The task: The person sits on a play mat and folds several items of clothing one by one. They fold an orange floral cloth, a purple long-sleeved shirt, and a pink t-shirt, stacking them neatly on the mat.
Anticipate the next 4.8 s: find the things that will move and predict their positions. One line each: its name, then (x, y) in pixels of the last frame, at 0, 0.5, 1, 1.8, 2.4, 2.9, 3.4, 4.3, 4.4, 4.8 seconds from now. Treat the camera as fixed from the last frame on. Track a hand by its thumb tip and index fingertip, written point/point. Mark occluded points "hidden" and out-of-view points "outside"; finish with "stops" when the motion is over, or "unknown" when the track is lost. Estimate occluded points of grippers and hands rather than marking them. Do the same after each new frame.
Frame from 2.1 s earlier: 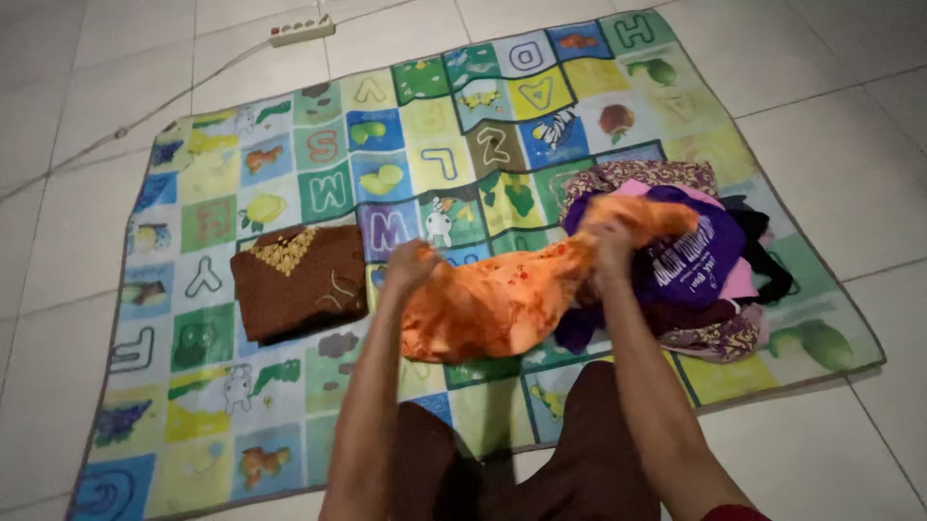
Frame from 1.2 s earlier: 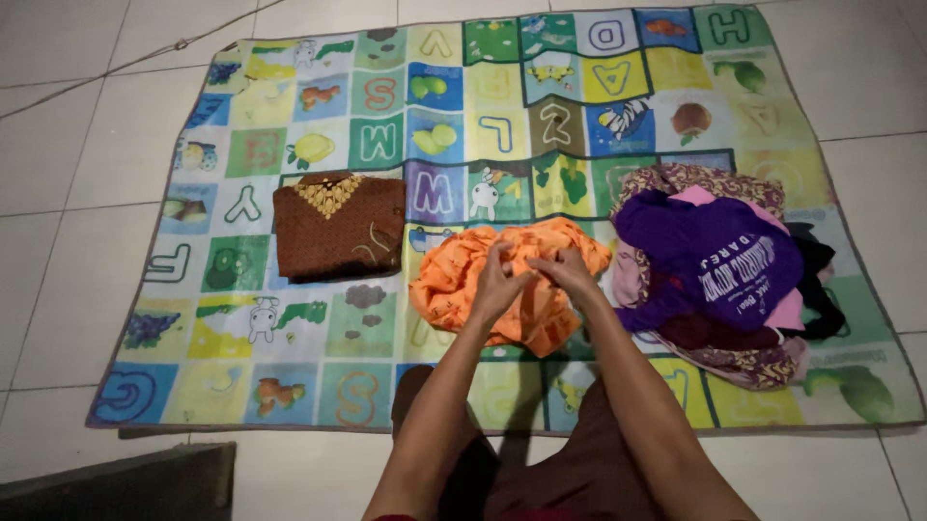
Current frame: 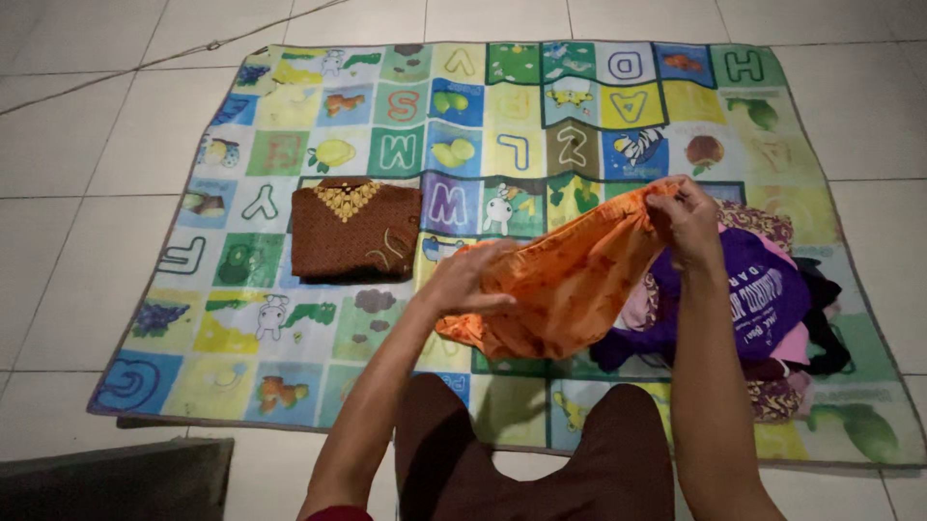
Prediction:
orange floral cloth: (558, 287) (522, 303) (523, 294) (539, 291) (501, 258) (503, 265) (501, 246) (497, 269) (474, 268) (469, 269)
left hand: (503, 292)/(511, 245) (445, 271)/(461, 245) (466, 246)/(470, 246) (454, 231)/(462, 219) (453, 265)/(437, 264) (454, 261)/(452, 266) (424, 185)/(430, 173) (420, 159)/(421, 138) (427, 154)/(429, 135) (381, 154)/(388, 143)
right hand: (652, 197)/(655, 190) (602, 293)/(588, 267) (600, 267)/(590, 243) (631, 258)/(609, 231) (543, 256)/(548, 256) (566, 249)/(554, 250) (627, 191)/(626, 191) (559, 228)/(606, 171) (522, 276)/(539, 234) (538, 249)/(545, 233)

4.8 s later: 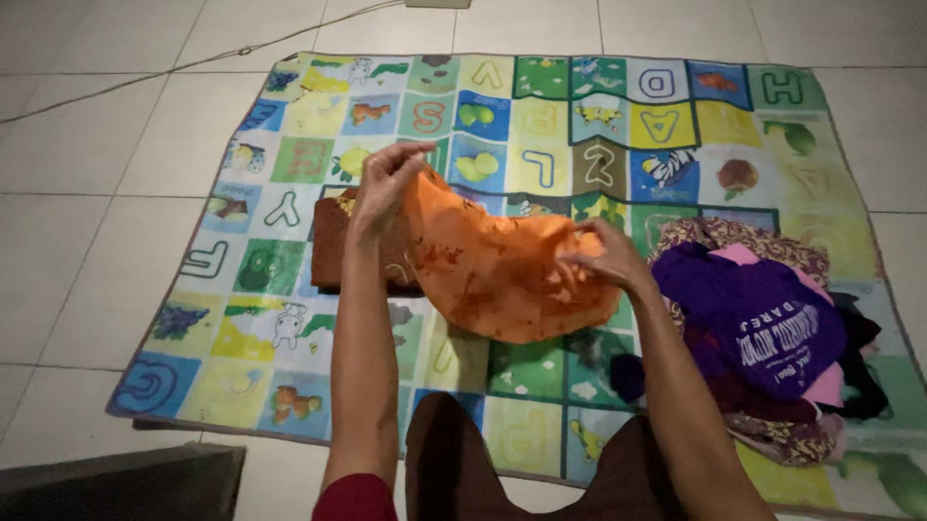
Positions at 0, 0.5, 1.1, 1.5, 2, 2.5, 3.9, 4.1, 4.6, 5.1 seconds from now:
orange floral cloth: (500, 272) (507, 259) (506, 294) (523, 223) (620, 73) (518, 248) (510, 238) (510, 236) (524, 233) (533, 234)
left hand: (420, 156)/(427, 145) (341, 182)/(348, 171) (392, 273)/(390, 269) (420, 133)/(414, 123) (396, 28)/(397, 25) (399, 247)/(395, 242) (460, 250)/(459, 244) (452, 245)/(451, 237) (433, 243)/(435, 241) (516, 219)/(513, 190)
right hand: (568, 255)/(575, 238) (678, 216)/(676, 204) (641, 282)/(639, 270) (699, 164)/(704, 166) (838, 148)/(830, 139) (536, 390)/(528, 370) (544, 280)/(549, 278) (549, 291)/(549, 287) (542, 308)/(540, 304) (612, 254)/(626, 249)

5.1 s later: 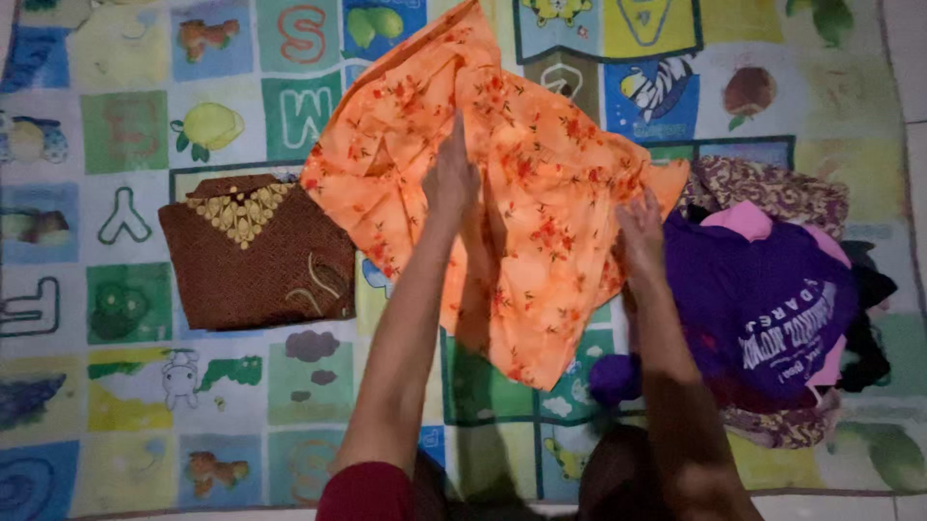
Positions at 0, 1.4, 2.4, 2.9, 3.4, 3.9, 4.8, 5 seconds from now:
orange floral cloth: (495, 191) (501, 192) (497, 193) (498, 197) (486, 192) (460, 169) (451, 160) (454, 178)
left hand: (466, 167)/(453, 119) (574, 359)/(560, 335) (558, 372)/(553, 354) (549, 386)/(550, 371) (542, 367)/(540, 360) (436, 280)/(432, 259) (457, 302)/(457, 293) (448, 332)/(451, 324)
right hand: (621, 213)/(642, 194) (702, 189)/(713, 190) (625, 246)/(639, 255) (613, 255)/(631, 282) (598, 240)/(610, 236) (561, 164)/(592, 157) (567, 175)/(580, 177) (587, 225)/(599, 217)

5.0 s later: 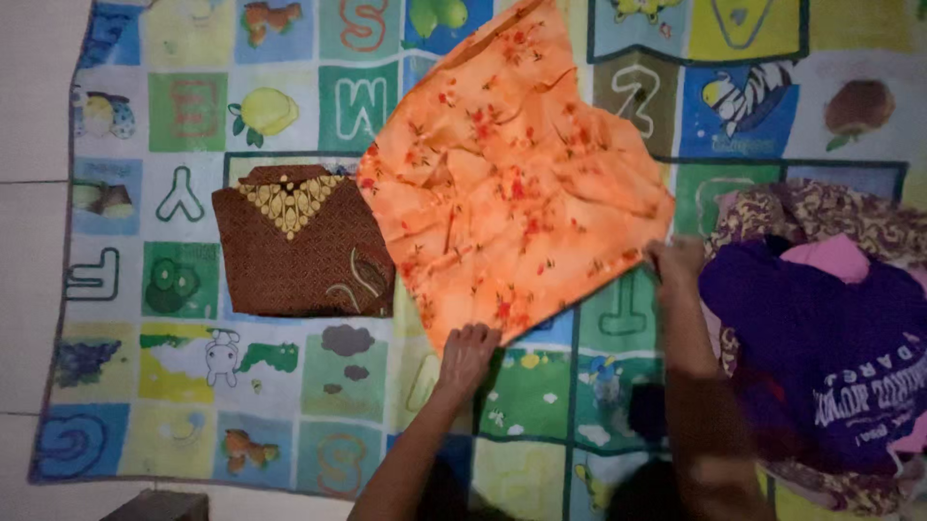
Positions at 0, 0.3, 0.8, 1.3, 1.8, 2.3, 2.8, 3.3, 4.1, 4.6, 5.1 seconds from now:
orange floral cloth: (510, 188) (520, 212) (508, 216) (529, 205) (537, 216) (518, 224) (529, 247) (526, 255) (551, 276) (560, 275) (607, 291)
left hand: (488, 349)/(492, 341) (514, 361)/(504, 347) (628, 269)/(638, 238) (628, 185)/(616, 171) (595, 276)/(582, 238) (432, 220)/(412, 197) (401, 249)/(397, 236) (397, 271)/(392, 266) (461, 325)/(454, 311) (479, 316)/(475, 302) (502, 365)/(489, 345)
right hand: (648, 250)/(661, 243) (680, 275)/(694, 262) (656, 271)/(671, 255) (704, 265)/(721, 243) (610, 263)/(626, 224) (544, 246)/(549, 221) (455, 238)/(433, 201) (528, 190)/(517, 184) (605, 228)/(623, 211) (661, 200)/(666, 190) (738, 312)/(755, 305)

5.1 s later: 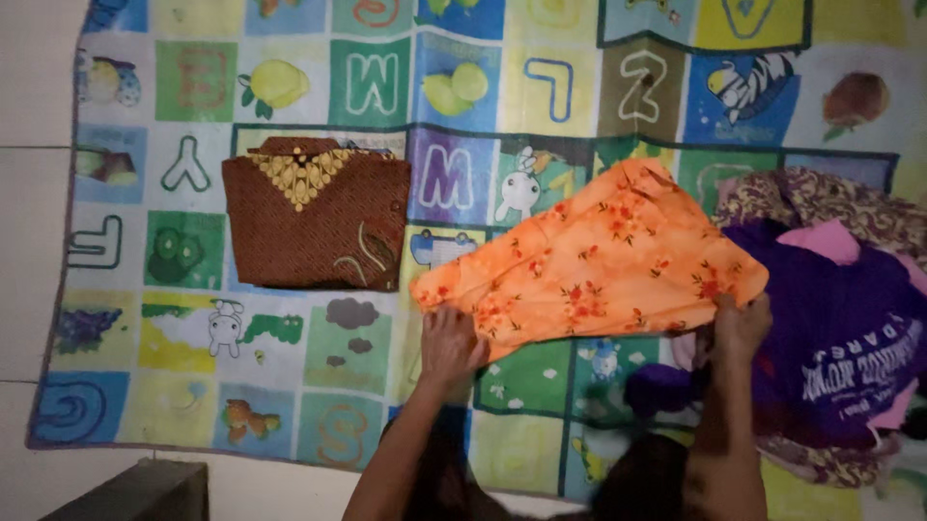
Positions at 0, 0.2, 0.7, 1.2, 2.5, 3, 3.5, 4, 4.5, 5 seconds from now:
orange floral cloth: (594, 268) (592, 267) (564, 275) (541, 254) (555, 239) (545, 227) (548, 244) (544, 250) (479, 289) (439, 309)
left hand: (487, 339)/(474, 319) (541, 355)/(527, 321) (503, 311)/(501, 297) (531, 266)/(516, 232) (509, 255)/(498, 219) (494, 256)/(481, 218) (431, 290)/(387, 286) (426, 273)/(418, 271) (341, 304)/(320, 295) (436, 297)/(421, 273)
right hand: (722, 292)/(739, 285) (720, 291)/(749, 291) (699, 227)/(729, 211) (628, 167)/(637, 150) (596, 189)/(606, 149) (503, 249)/(498, 212) (482, 353)/(478, 305) (469, 375)/(456, 339) (408, 388)/(386, 364) (537, 267)/(547, 244)

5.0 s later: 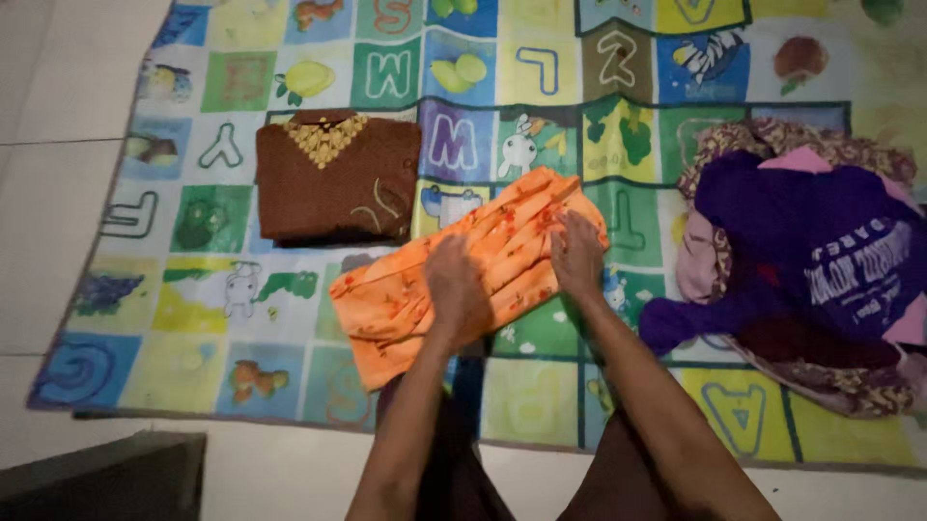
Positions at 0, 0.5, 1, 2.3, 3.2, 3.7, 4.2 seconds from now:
orange floral cloth: (471, 275) (466, 278) (481, 274) (495, 258) (508, 262) (545, 244) (543, 252)
left hand: (469, 262)/(457, 242) (501, 250)/(479, 221) (473, 219)/(468, 219) (385, 297)/(375, 296) (433, 240)/(402, 233) (529, 207)/(502, 184) (481, 240)/(458, 224)
right hand: (551, 233)/(557, 215) (547, 209)/(550, 196) (560, 169)/(564, 165) (466, 286)/(457, 252) (486, 352)/(489, 288) (540, 287)/(525, 281) (584, 279)/(588, 284)

